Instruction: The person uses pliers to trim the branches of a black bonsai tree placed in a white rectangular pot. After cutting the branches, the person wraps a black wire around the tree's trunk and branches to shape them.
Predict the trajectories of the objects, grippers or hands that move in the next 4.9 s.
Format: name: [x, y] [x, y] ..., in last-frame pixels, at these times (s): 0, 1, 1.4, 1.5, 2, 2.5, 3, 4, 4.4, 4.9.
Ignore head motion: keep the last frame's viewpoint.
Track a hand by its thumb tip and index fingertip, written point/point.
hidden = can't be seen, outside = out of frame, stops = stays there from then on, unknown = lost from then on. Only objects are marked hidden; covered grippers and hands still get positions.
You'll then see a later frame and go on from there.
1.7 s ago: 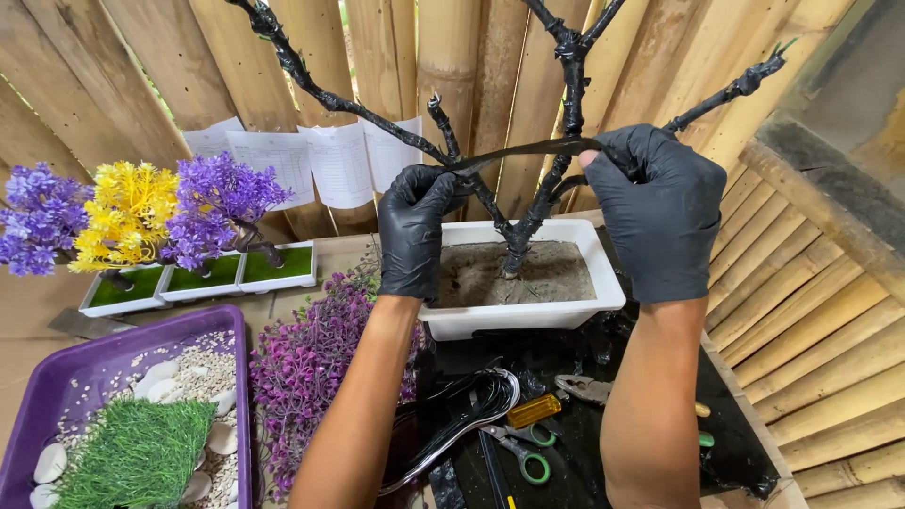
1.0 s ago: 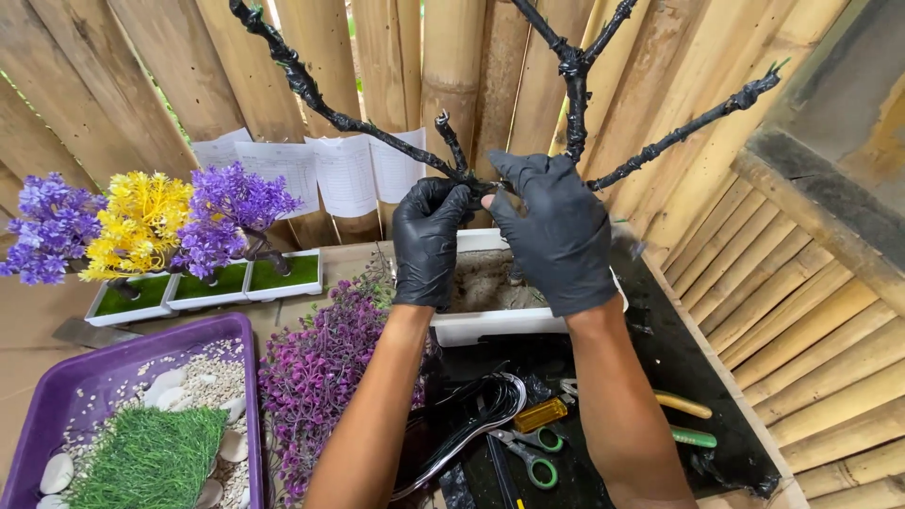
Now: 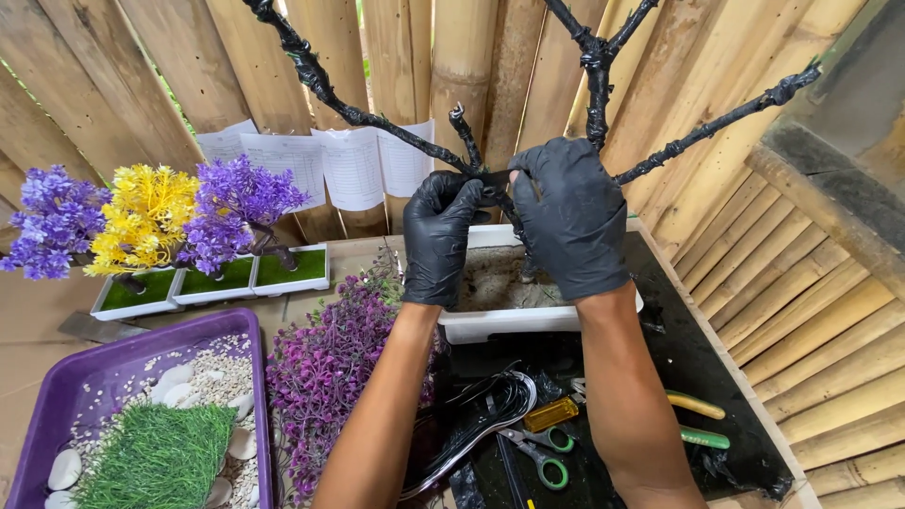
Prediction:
black plastic wrapping strip: [496, 178] [497, 170] [501, 173] [499, 175] [502, 177] [500, 175] [502, 176] [487, 172] [475, 165] [466, 163]
left hand: [480, 179]/[480, 183] [475, 180]/[479, 189] [472, 181]/[477, 189] [469, 183]/[475, 189] [477, 184]/[483, 190] [474, 182]/[479, 194] [474, 181]/[475, 193] [471, 177]/[476, 185] [469, 177]/[473, 185] [474, 182]/[463, 160]
right hand: [497, 174]/[515, 160] [510, 148]/[517, 164] [514, 154]/[521, 169] [516, 155]/[522, 171] [521, 154]/[528, 173] [516, 155]/[518, 169] [515, 158]/[520, 175] [492, 152]/[504, 160] [482, 153]/[485, 147] [474, 161]/[474, 138]

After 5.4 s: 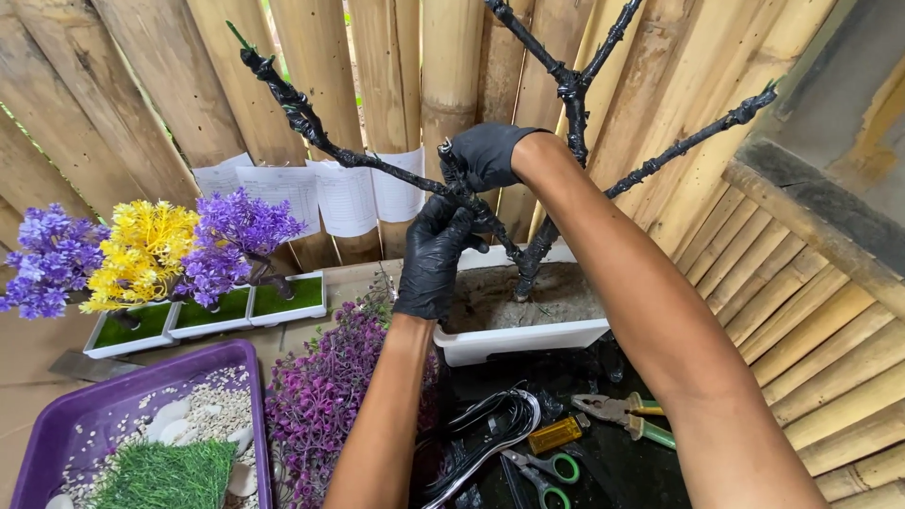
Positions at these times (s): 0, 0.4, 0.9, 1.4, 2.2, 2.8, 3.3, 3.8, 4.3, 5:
black plastic wrapping strip: [458, 189] [456, 191] hidden hidden [461, 159] [475, 209] [474, 239] hidden hidden [450, 233]
left hand: [471, 206]/[473, 195] [475, 206]/[479, 192] [474, 206]/[478, 190] [475, 203]/[476, 194] [467, 206]/[464, 218] [461, 206]/[462, 218] [461, 203]/[458, 215] [464, 205]/[457, 214] [471, 199]/[460, 196] [470, 228]/[468, 206]
right hand: [469, 208]/[459, 179] [455, 207]/[447, 179] [445, 215]/[439, 204] [434, 207]/[443, 199] [447, 110]/[436, 108] [475, 225]/[482, 196] [459, 254]/[466, 247] [457, 215]/[446, 211] [453, 239]/[438, 237] [430, 246]/[423, 256]

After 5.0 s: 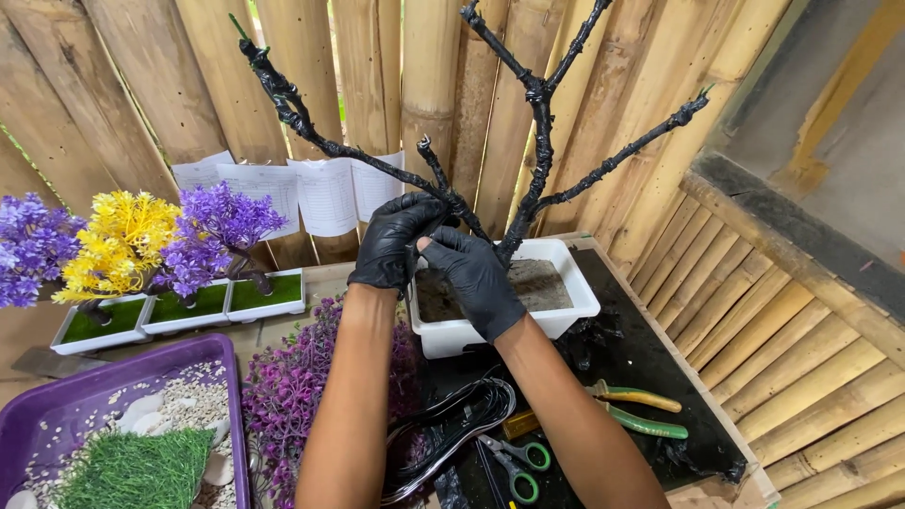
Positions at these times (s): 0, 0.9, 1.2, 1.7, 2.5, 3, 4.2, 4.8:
black plastic wrapping strip: [431, 228] [477, 187] [478, 183] [493, 146] [473, 145] [462, 148] [423, 178] [413, 215]
left hand: [450, 224]/[448, 204] [455, 206]/[450, 191] [468, 196]/[463, 192] [471, 193]/[466, 193] [465, 191]/[453, 181] [450, 205]/[437, 169] [438, 170]/[434, 165] [390, 222]/[389, 226]
right hand: [413, 239]/[406, 248] [505, 186]/[492, 175] [520, 168]/[507, 153] [483, 198]/[489, 179] [461, 176]/[474, 162] [457, 183]/[468, 168] [456, 185]/[475, 160] [451, 198]/[450, 188]

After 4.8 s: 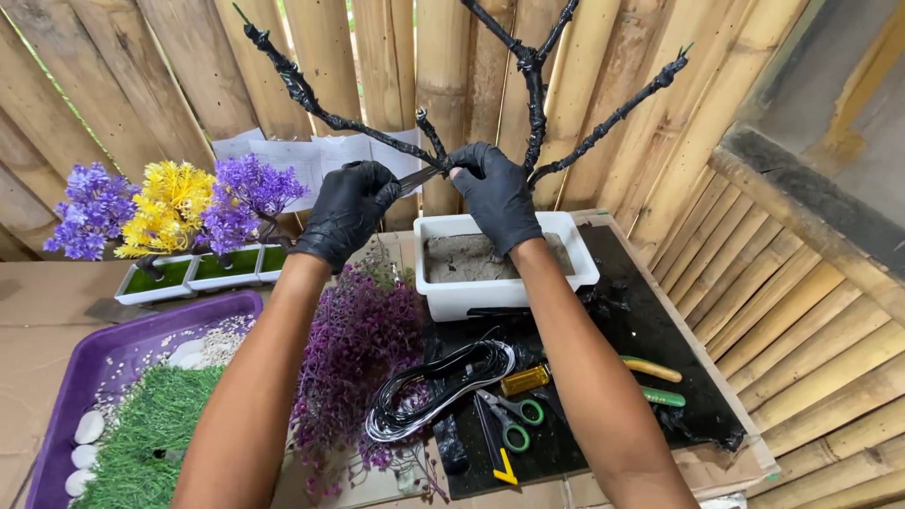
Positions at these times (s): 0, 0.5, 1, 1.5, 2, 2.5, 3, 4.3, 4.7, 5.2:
black plastic wrapping strip: [416, 180] [416, 178] [416, 182] [416, 183] [401, 182] [393, 187] [407, 179] [415, 192] [425, 197] [459, 191]
left hand: [395, 186]/[394, 190] [393, 184]/[391, 187] [396, 189]/[394, 191] [395, 191]/[394, 193] [392, 184]/[391, 186] [388, 185]/[388, 188] [381, 187]/[379, 188] [393, 206]/[390, 214] [416, 217]/[412, 224] [464, 178]/[464, 186]
right hand: [450, 164]/[450, 155] [439, 186]/[448, 156] [446, 188]/[464, 135] [444, 175]/[457, 134] [410, 176]/[399, 146] [406, 170]/[389, 141] [434, 152]/[421, 149] [414, 239]/[441, 176] [432, 236]/[440, 180] [464, 197]/[470, 181]

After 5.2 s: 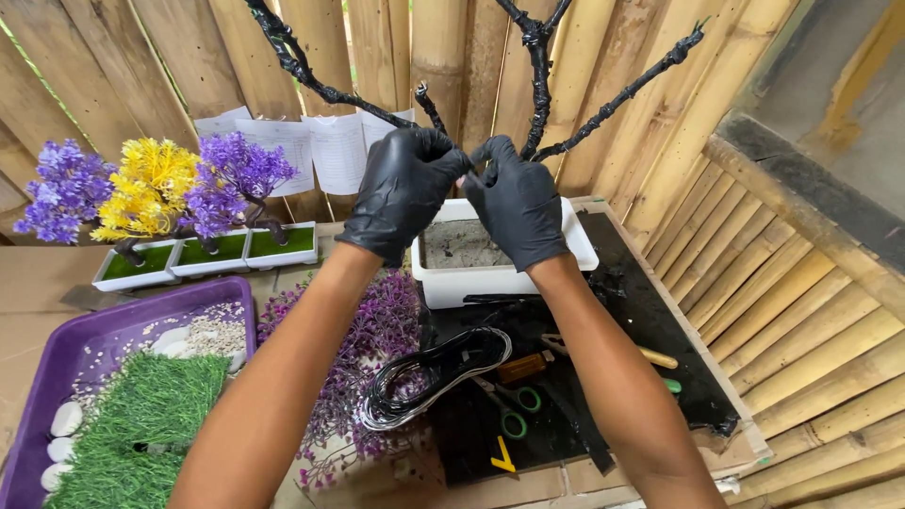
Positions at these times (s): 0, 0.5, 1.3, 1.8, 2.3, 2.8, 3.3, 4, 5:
black plastic wrapping strip: [464, 170] [479, 131] [464, 130] [457, 127] [452, 126] [450, 125] [455, 133] [457, 127] [458, 135]
left hand: [469, 155]/[469, 164] [458, 114]/[468, 132] [466, 135]/[463, 144] [466, 139]/[456, 143] [464, 139]/[456, 146] [459, 141]/[456, 147] [460, 135]/[457, 140] [458, 142]/[454, 147] [463, 150]/[454, 152]
right hand: [468, 177]/[475, 160] [482, 126]/[483, 131] [468, 100]/[472, 113] [450, 95]/[462, 115] [443, 98]/[456, 110] [454, 105]/[461, 115] [459, 115]/[460, 117] stops

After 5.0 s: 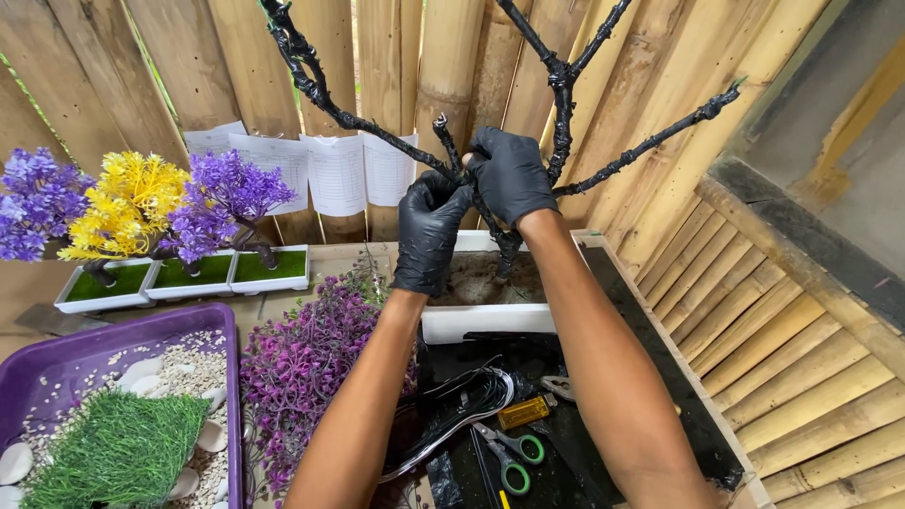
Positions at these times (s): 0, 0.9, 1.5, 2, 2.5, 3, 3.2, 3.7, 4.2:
black plastic wrapping strip: [467, 170] [447, 160] [445, 167] [442, 195] [442, 193] [446, 200] [448, 199] [453, 198] [471, 173]
left hand: [472, 186]/[462, 186] [458, 162]/[458, 140] [442, 151]/[443, 154] [424, 195]/[420, 214] [424, 198]/[416, 215] [433, 197]/[431, 188] [435, 213]/[432, 204] [450, 208]/[449, 219] [473, 170]/[472, 186]
right hand: [468, 154]/[470, 152] [463, 165]/[457, 159] [462, 155]/[459, 159] [452, 213]/[455, 209] [431, 229]/[433, 201] [444, 233]/[444, 207] [445, 236]/[447, 209] [469, 220]/[475, 201] [471, 165]/[471, 163]

